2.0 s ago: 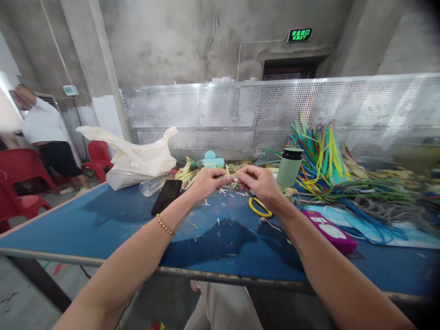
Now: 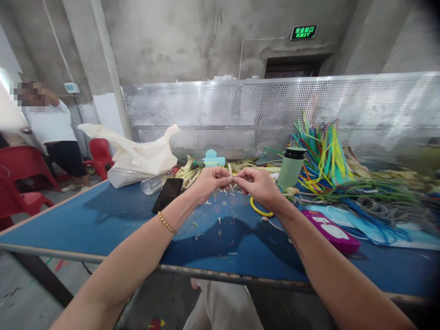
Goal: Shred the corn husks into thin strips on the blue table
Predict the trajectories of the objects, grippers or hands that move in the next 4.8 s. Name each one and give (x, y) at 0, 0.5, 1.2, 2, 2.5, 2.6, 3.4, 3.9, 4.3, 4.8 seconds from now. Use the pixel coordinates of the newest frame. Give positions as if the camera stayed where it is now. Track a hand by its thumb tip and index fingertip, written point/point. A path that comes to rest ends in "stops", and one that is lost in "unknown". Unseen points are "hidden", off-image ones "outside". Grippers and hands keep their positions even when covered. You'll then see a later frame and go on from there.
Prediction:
left hand: (238, 180)/(232, 180) (238, 184)/(233, 190) (228, 170)/(227, 171) (234, 174)/(232, 172) (233, 173)/(231, 172) (233, 173)/(231, 172) (237, 173)/(237, 180) (236, 172)/(237, 177) (242, 179)/(243, 181) (240, 174)/(241, 179)
right hand: (233, 178)/(236, 183) (235, 179)/(233, 184) (232, 177)/(233, 185) (229, 179)/(233, 186) (231, 183)/(233, 187) (231, 184)/(233, 189) (234, 170)/(237, 176) (234, 167)/(238, 175) (239, 169)/(241, 172) (236, 171)/(239, 175)

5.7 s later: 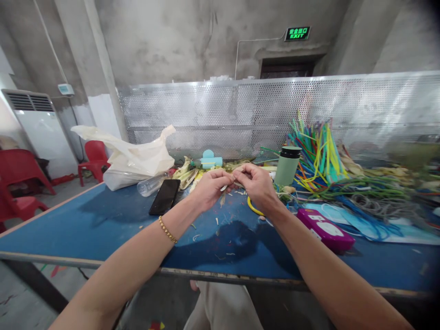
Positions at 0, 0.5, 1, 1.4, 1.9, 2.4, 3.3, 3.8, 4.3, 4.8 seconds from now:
small pale corn husk piece: (229, 182) (232, 173) (234, 179) (233, 187) (231, 189) (232, 189) (231, 179) (232, 181) (232, 180) (228, 172)
left hand: (238, 181)/(234, 182) (234, 176)/(231, 175) (237, 184)/(236, 185) (237, 189)/(235, 191) (239, 193)/(233, 194) (241, 196)/(232, 197) (237, 178)/(231, 182) (235, 183)/(229, 184) (234, 184)/(231, 184) (229, 175)/(227, 176)
right hand: (232, 172)/(235, 176) (233, 170)/(235, 175) (234, 173)/(233, 177) (230, 182)/(234, 183) (230, 182)/(233, 184) (228, 183)/(232, 186) (234, 176)/(237, 181) (235, 176)/(237, 182) (236, 176)/(238, 182) (233, 168)/(234, 180)

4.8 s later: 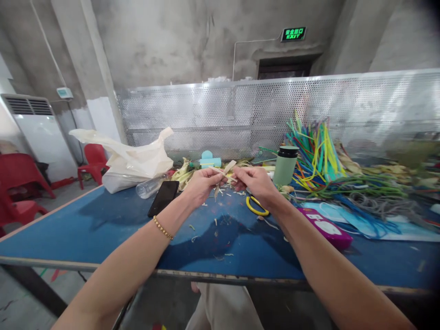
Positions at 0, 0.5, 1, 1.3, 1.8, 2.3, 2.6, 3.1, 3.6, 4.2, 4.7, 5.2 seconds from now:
small pale corn husk piece: (225, 172) (227, 175) (226, 177) (225, 177) (229, 178) (228, 177) (228, 176) (228, 178) (228, 183) (227, 184) (230, 182) (231, 182)
left hand: (227, 175)/(225, 177) (230, 179)/(227, 180) (229, 179)/(226, 180) (228, 177)/(226, 179) (235, 180)/(228, 184) (231, 180)/(230, 182) (230, 181)/(230, 181) (232, 179)/(230, 181) (230, 182)/(228, 183) (229, 185)/(225, 185) (231, 185)/(229, 187) (236, 185)/(232, 188)
right hand: (231, 169)/(232, 181) (227, 179)/(231, 182) (230, 182)/(228, 181) (229, 179)/(229, 181) (229, 175)/(235, 180) (230, 174)/(233, 178) (230, 175)/(233, 178) (231, 173)/(234, 177) (230, 177)/(233, 181) (230, 178)/(231, 182) (233, 174)/(233, 178) (228, 178)/(231, 181)

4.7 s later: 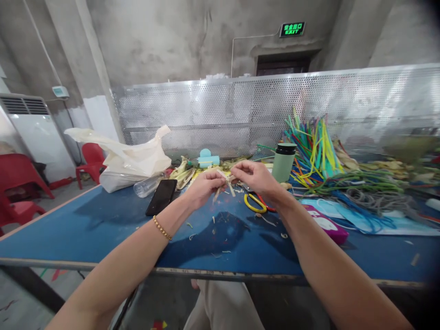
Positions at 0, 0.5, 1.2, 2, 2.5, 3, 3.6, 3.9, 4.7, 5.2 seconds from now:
left hand: (229, 183)/(227, 184) (233, 183)/(229, 186) (235, 188)/(228, 190) (236, 191)/(230, 192) (224, 174)/(219, 175) (226, 174)/(222, 179) (224, 175)/(221, 178) (222, 175)/(221, 178) (227, 171)/(226, 176) (230, 178)/(226, 181)
right hand: (230, 171)/(231, 176) (225, 176)/(228, 178) (223, 178)/(228, 180) (220, 180)/(226, 182) (222, 174)/(228, 181) (223, 179)/(224, 183) (224, 179)/(223, 183) (224, 179)/(221, 183) (226, 172)/(227, 175) (225, 175)/(226, 178)

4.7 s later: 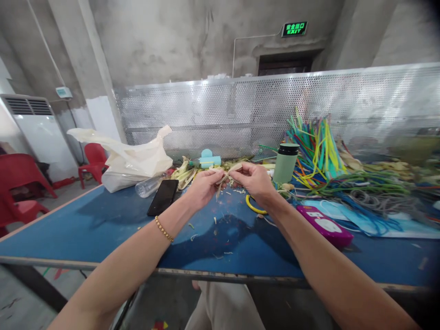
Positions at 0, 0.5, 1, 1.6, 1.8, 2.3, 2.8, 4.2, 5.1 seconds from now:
right hand: (227, 173)/(229, 175) (226, 175)/(227, 179) (221, 179)/(224, 192) (227, 181)/(227, 185) (227, 183)/(227, 186) (227, 184)/(228, 189) (227, 185)/(229, 189) (229, 181)/(227, 182) (227, 176)/(232, 181)

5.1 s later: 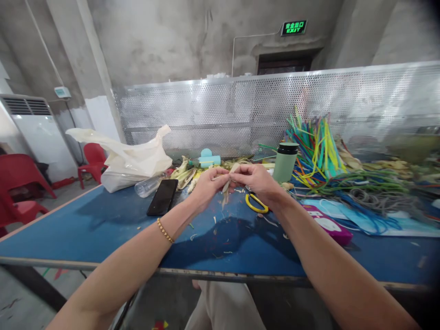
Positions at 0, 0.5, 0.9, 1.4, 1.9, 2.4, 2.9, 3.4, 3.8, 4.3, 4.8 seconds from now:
left hand: (233, 175)/(232, 174) (237, 183)/(230, 189) (233, 179)/(231, 182) (234, 181)/(231, 183) (232, 181)/(229, 180) (233, 179)/(229, 180) (236, 184)/(236, 181) (233, 179)/(232, 184) (235, 181)/(232, 188) (224, 174)/(223, 174) (228, 176)/(228, 173)
right hand: (227, 175)/(232, 180) (228, 177)/(236, 182) (228, 171)/(235, 181) (229, 181)/(231, 185) (230, 179)/(232, 183) (226, 178)/(232, 182) (231, 174)/(234, 180) (229, 176)/(233, 180) (228, 176)/(234, 180) (235, 166)/(238, 177) (229, 180)/(229, 186)

